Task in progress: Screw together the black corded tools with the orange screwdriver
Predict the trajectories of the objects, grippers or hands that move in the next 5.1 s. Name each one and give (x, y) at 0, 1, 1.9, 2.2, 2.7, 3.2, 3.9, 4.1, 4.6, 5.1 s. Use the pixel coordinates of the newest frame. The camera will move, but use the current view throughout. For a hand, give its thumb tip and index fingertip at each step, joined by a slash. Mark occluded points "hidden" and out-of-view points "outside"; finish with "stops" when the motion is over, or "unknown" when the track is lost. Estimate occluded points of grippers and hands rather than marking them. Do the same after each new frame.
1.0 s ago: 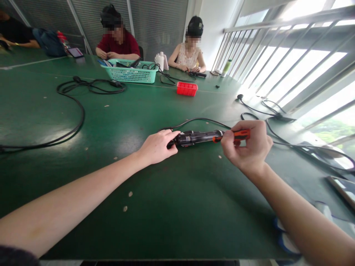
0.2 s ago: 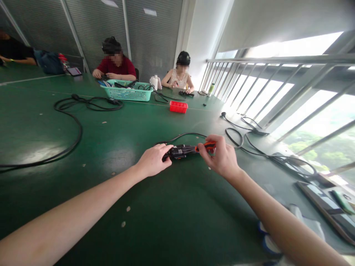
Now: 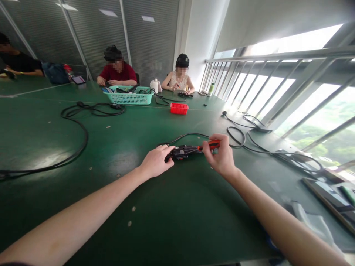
orange and black screwdriver: (203, 148) (203, 150) (194, 158) (193, 155) (193, 156) (206, 151) (204, 149) (209, 147) (207, 148) (203, 148)
right hand: (205, 145)/(211, 139) (203, 150)/(208, 147) (196, 160)/(200, 157) (193, 159)/(198, 154) (194, 160)/(197, 150) (207, 151)/(211, 147) (203, 152)/(209, 143) (209, 148)/(216, 141) (205, 150)/(212, 143) (203, 151)/(208, 141)

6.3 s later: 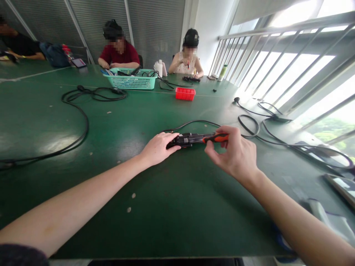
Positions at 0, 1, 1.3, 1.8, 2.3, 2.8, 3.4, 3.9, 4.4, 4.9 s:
orange and black screwdriver: (210, 139) (200, 146) (200, 147) (202, 146) (201, 147) (222, 140) (213, 140) (210, 145) (199, 147) (199, 147)
right hand: (210, 142)/(219, 131) (201, 149)/(206, 142) (201, 150)/(205, 143) (202, 149)/(207, 141) (199, 152)/(207, 142) (221, 135)/(232, 131) (212, 140)/(220, 132) (207, 146)/(217, 138) (198, 150)/(203, 145) (199, 151)/(204, 145)

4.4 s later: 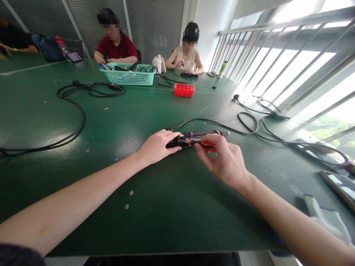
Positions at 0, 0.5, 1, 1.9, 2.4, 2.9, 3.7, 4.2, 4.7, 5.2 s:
orange and black screwdriver: (199, 145) (199, 145) (198, 145) (213, 135) (216, 135) (216, 135) (199, 146) (198, 145) (215, 143) (211, 140)
right hand: (198, 148)/(203, 142) (199, 148)/(203, 142) (199, 149)/(203, 141) (209, 138)/(220, 126) (215, 134)/(226, 129) (212, 137)/(223, 130) (198, 149)/(203, 142) (199, 149)/(203, 142) (214, 140)/(221, 135) (211, 140)/(217, 134)

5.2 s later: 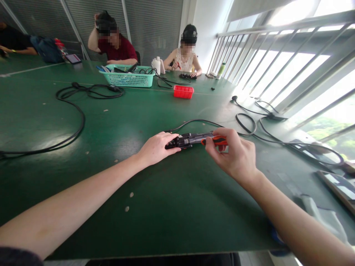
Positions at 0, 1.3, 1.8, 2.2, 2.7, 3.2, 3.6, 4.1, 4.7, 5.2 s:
orange and black screwdriver: (210, 141) (211, 136) (200, 144) (197, 145) (198, 147) (198, 145) (199, 145) (200, 145) (199, 145) (217, 141)
right hand: (209, 141)/(215, 135) (209, 139)/(220, 126) (199, 148)/(206, 139) (196, 151)/(202, 140) (198, 151)/(203, 143) (197, 150)/(203, 140) (199, 149)/(203, 139) (199, 149)/(205, 135) (197, 151)/(205, 138) (215, 140)/(226, 135)

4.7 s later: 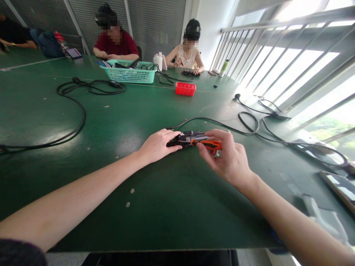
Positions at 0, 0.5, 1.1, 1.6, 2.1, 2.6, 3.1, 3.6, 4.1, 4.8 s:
orange and black screwdriver: (201, 143) (219, 139) (216, 138) (213, 137) (216, 134) (234, 134) (217, 139) (269, 134) (270, 132) (272, 131)
black corded curling iron: (193, 137) (193, 137) (193, 137) (193, 137) (193, 137) (194, 136) (199, 135) (267, 140) (269, 139) (272, 138)
left hand: (181, 148)/(181, 134) (180, 147)/(181, 135) (181, 147)/(181, 135) (180, 147)/(181, 135) (180, 147)/(181, 134) (180, 145)/(181, 133) (181, 137)/(182, 129) unknown
right hand: (199, 149)/(208, 136) (218, 138)/(229, 133) (215, 138)/(224, 132) (209, 139)/(219, 129) (213, 134)/(225, 126) (224, 134)/(225, 130) (192, 141)/(189, 127) (248, 133)/(257, 132) stops

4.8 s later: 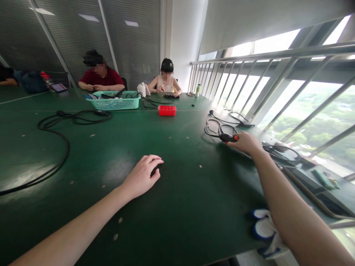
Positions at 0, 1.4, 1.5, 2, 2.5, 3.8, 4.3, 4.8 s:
orange and black screwdriver: (243, 139) (242, 127) (243, 122) (236, 124) (236, 126) (243, 141) (205, 162) (201, 162)
black tool body: hidden hidden hidden hidden hidden (236, 142) (187, 162) (173, 162)
left hand: (159, 169)/(165, 164) (161, 169)/(165, 164) (161, 169)/(165, 164) (161, 169)/(165, 164) (161, 169)/(165, 164) (161, 170)/(165, 164) (164, 171)/(164, 156) (156, 160)/(156, 162)
right hand: (226, 143)/(232, 141) (236, 128)/(239, 126) (238, 123)/(239, 119) (230, 123)/(234, 120) (232, 125)/(238, 120) (225, 141)/(232, 139) (183, 165)/(178, 158) (176, 170)/(176, 158)

